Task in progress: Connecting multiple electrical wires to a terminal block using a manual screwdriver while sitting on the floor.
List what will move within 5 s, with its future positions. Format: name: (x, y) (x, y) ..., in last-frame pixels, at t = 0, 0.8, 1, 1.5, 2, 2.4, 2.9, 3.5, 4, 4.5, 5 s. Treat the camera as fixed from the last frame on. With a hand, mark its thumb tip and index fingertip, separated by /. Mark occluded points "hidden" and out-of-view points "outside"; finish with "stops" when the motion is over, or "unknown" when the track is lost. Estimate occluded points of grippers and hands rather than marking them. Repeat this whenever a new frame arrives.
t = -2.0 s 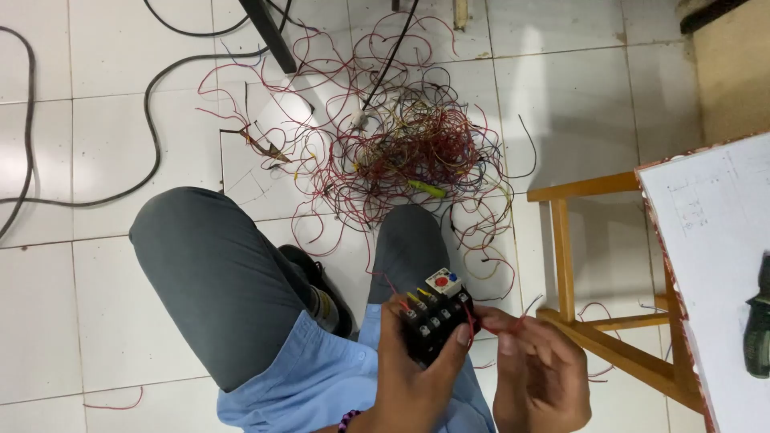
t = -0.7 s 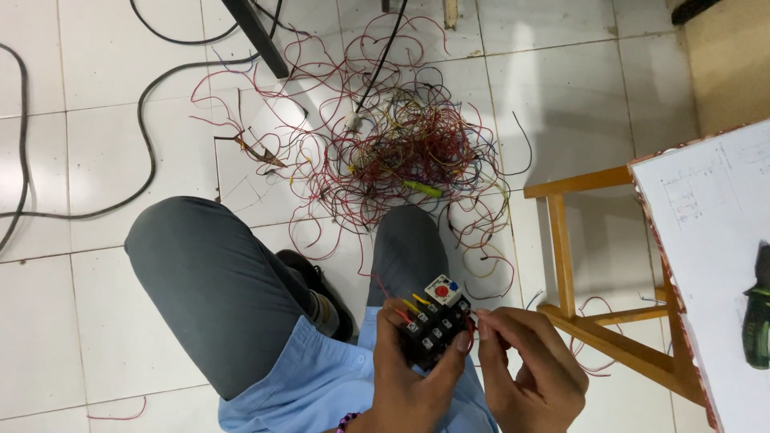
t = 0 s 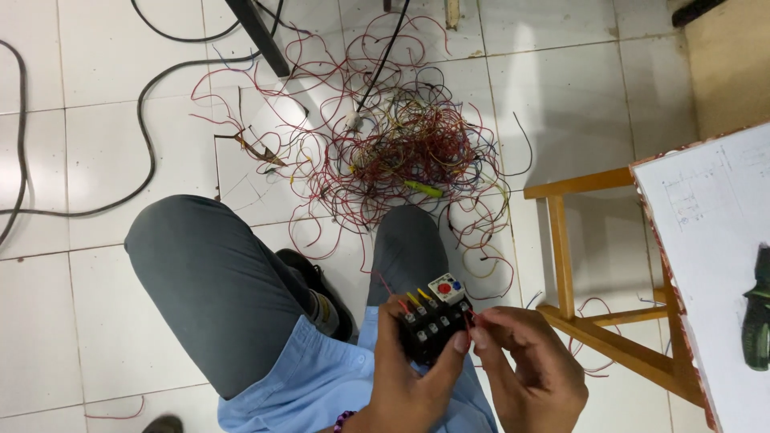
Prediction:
black terminal block relay: (433, 320) (361, 298) (356, 309) (372, 276) (400, 303) (406, 325) (414, 334) stops
green screwdriver with blue cap: (422, 188) (422, 188) (422, 188) (432, 174) (599, 158) (570, 191) (576, 215) (560, 238) (593, 234) (556, 241) (590, 239)
short red wire: (469, 322) (367, 299) (360, 315) (374, 290) (415, 324) (421, 349) (430, 359) stops
left hand: (463, 333)/(428, 311) (360, 307)/(368, 285) (360, 320)/(365, 286) (369, 294)/(390, 259) (418, 346)/(405, 291) (425, 371)/(411, 308) (436, 382)/(415, 325) (441, 382)/(419, 328) (439, 379)/(420, 323) stops
right hand: (477, 332)/(487, 317) (450, 247)/(450, 241) (437, 212)/(439, 186) (433, 189)/(442, 175) (604, 213)/(608, 151) (538, 231)/(540, 172) (523, 239)/(508, 179) (516, 243)/(505, 195) (545, 245)/(515, 193) (516, 252)/(501, 205) (558, 262)/(530, 208)

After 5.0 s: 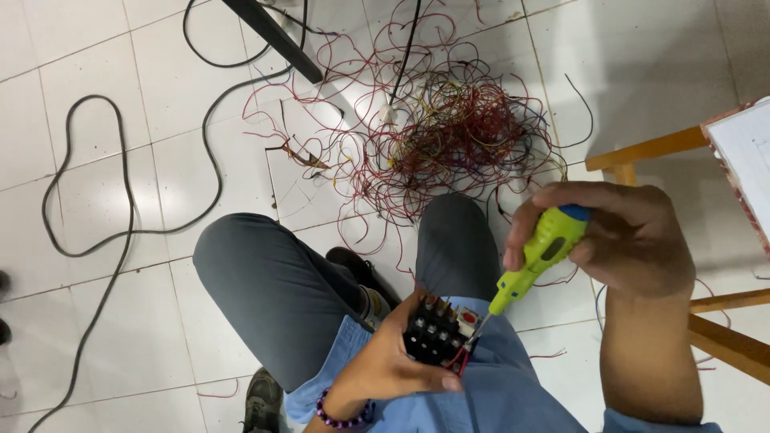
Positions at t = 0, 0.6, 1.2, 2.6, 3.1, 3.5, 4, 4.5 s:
black terminal block relay: (440, 334) (444, 335) (442, 337) (439, 338) (434, 254) (443, 270) (453, 296) (455, 293)
green screwdriver with blue cap: (533, 261) (516, 251) (521, 252) (517, 250) (520, 148) (544, 164) (582, 200) (580, 216)
short red wire: (458, 358) (462, 359) (458, 362) (455, 364) (455, 273) (465, 298) (471, 327) (482, 322)
left hand: (460, 385)/(448, 320) (464, 383)/(448, 321) (460, 386)/(451, 325) (459, 390)/(452, 314) (467, 293)/(445, 240) (469, 315)/(450, 247) (474, 354)/(460, 265) (481, 337)/(447, 258)
right hand: (578, 260)/(541, 200) (530, 243)/(507, 185) (540, 249)/(516, 200) (527, 255)/(519, 195) (519, 147)/(530, 77) (587, 144)/(550, 87) (593, 164)/(605, 145) (592, 160)/(606, 152)

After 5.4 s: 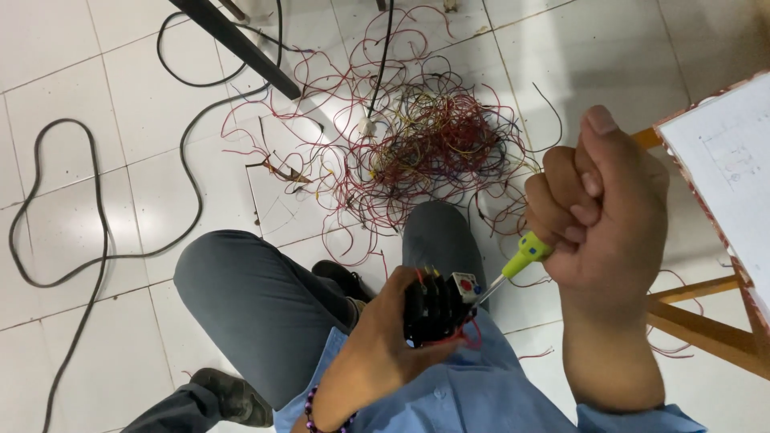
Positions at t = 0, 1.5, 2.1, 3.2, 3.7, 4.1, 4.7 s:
black terminal block relay: (439, 306) (435, 303) (449, 312) (457, 340) (451, 331) (450, 336) (455, 343)
green screwdriver with blue cap: (537, 244) (536, 221) (528, 281) (550, 265) (550, 257) (543, 263) (547, 267)
short red wire: (467, 332) (457, 332) (476, 342) (484, 375) (479, 364) (475, 372) (480, 378)
left hand: (464, 347)/(429, 283) (462, 351)/(437, 275) (463, 348)/(447, 285) (481, 394)/(453, 327) (475, 378)/(445, 317) (474, 398)/(465, 321) (480, 401)/(471, 327)
right hand: (593, 118)/(598, 194) (566, 210)/(544, 168) (598, 184)/(598, 212) (578, 191)/(580, 191) (577, 173)/(584, 180) (587, 184)/(598, 180) (583, 170)/(593, 182)

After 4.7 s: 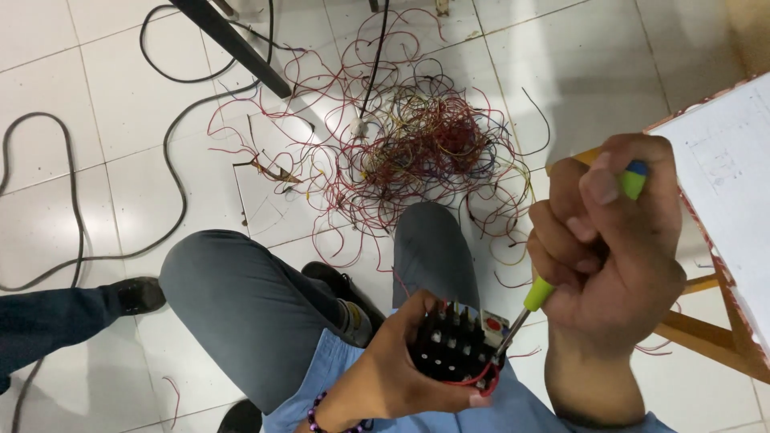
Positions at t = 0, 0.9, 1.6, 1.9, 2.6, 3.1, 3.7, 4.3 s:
black terminal block relay: (457, 344) (434, 324) (449, 334) (435, 322) (430, 315) (435, 322) (425, 318) (426, 323)
green screwdriver with blue cap: (558, 267) (624, 314) (573, 293) (548, 245) (543, 252) (542, 248) (521, 236) (521, 245)
short red wire: (484, 379) (451, 347) (468, 358) (453, 344) (450, 335) (453, 341) (438, 335) (439, 342)
left hand: (486, 402)/(473, 328) (459, 384)/(457, 294) (475, 392)/(469, 311) (462, 379)/(452, 305) (457, 366)/(445, 301) (460, 374)/(452, 310) (445, 363)/(465, 304) (437, 374)/(464, 307)
right hand: (595, 172)/(604, 183) (744, 285)/(758, 294) (633, 240)/(627, 231) (580, 243)/(558, 162) (596, 235)/(568, 175) (592, 249)/(548, 176) (545, 226)/(546, 160) (544, 238)/(542, 174)

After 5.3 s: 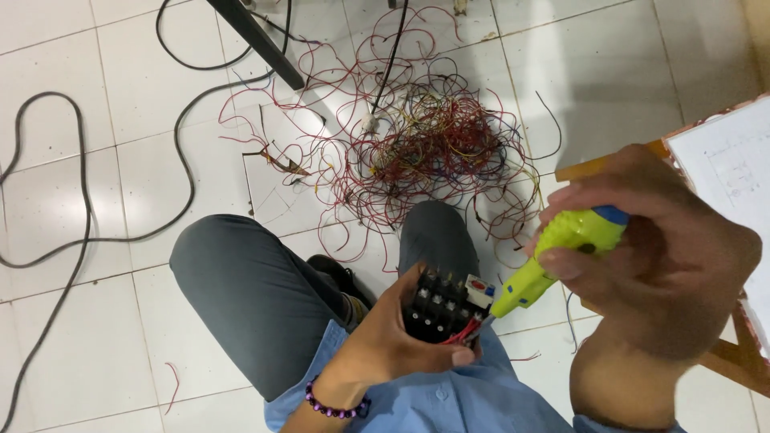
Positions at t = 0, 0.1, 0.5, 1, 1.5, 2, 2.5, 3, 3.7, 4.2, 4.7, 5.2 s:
black terminal block relay: (446, 309) (445, 308) (443, 298) (441, 297) (441, 297) (436, 293) (441, 297) (444, 301) (443, 301) (441, 304) (455, 319) (453, 320)
green screwdriver with blue cap: (549, 262) (546, 257) (555, 282) (535, 259) (526, 251) (519, 247) (518, 245) (529, 247) (546, 267) (519, 283) (551, 273) (530, 299)
short red wire: (464, 332) (464, 329) (460, 320) (460, 320) (460, 320) (455, 315) (459, 320) (463, 324) (461, 323) (463, 326) (470, 344) (470, 344)
left hand: (475, 354)/(471, 289) (475, 350)/(472, 289) (473, 344)/(465, 283) (470, 343)/(457, 280) (470, 337)/(458, 277) (467, 334)/(452, 275) (470, 337)/(457, 278) (471, 341)/(463, 278) (469, 345)/(456, 281) (471, 345)/(443, 288) (478, 376)/(475, 302) (484, 367)/(466, 304)
right hand: (547, 267)/(561, 200) (571, 275)/(558, 185) (602, 297)/(572, 227) (538, 269)/(535, 205) (499, 260)/(511, 178) (537, 261)/(509, 197) (515, 255)/(521, 189) (530, 255)/(546, 186) (567, 252)/(555, 232) (581, 159)/(587, 240) (630, 186)/(589, 236) (609, 170)/(597, 243)

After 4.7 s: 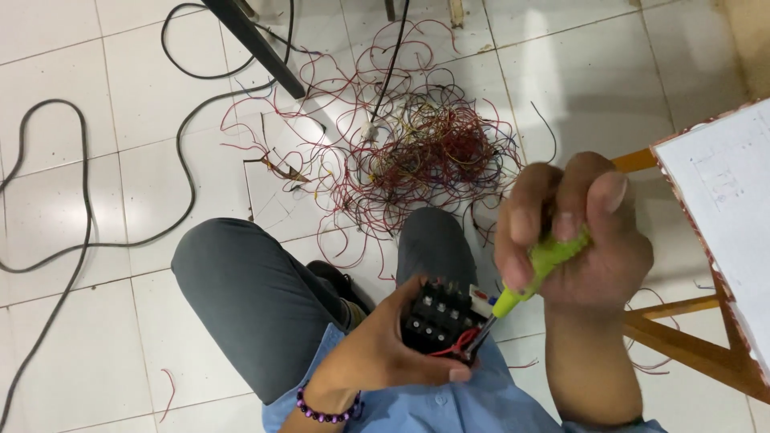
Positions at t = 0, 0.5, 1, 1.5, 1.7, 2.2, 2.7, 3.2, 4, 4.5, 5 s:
black terminal block relay: (446, 320) (445, 321) (438, 305) (454, 325) (457, 328) (450, 312) (450, 306) (448, 302) (437, 273) (394, 259) (384, 273)
green screwdriver with blue cap: (533, 271) (513, 295) (506, 287) (516, 311) (520, 317) (523, 298) (526, 294) (524, 294) (533, 289) (474, 291) (488, 284)
short red wire: (461, 344) (461, 344) (462, 326) (471, 350) (477, 353) (472, 336) (470, 330) (470, 324) (461, 289) (425, 264) (420, 274)
left hand: (468, 374)/(467, 304) (475, 366)/(458, 306) (466, 340)/(436, 284) (483, 371)/(457, 311) (486, 374)/(455, 313) (476, 350)/(438, 291) (470, 339)/(433, 291) (467, 335)/(430, 288) (456, 301)/(415, 260) (419, 292)/(384, 251) (409, 297)/(380, 261)
right hand: (602, 189)/(567, 236) (584, 174)/(575, 242) (583, 172)/(566, 237) (603, 209)/(581, 258) (600, 206)/(589, 266) (608, 190)/(589, 250) (619, 191)/(591, 251) (627, 199)/(592, 257) (636, 247)/(627, 284) (416, 280)/(438, 270) (447, 276)/(446, 271)

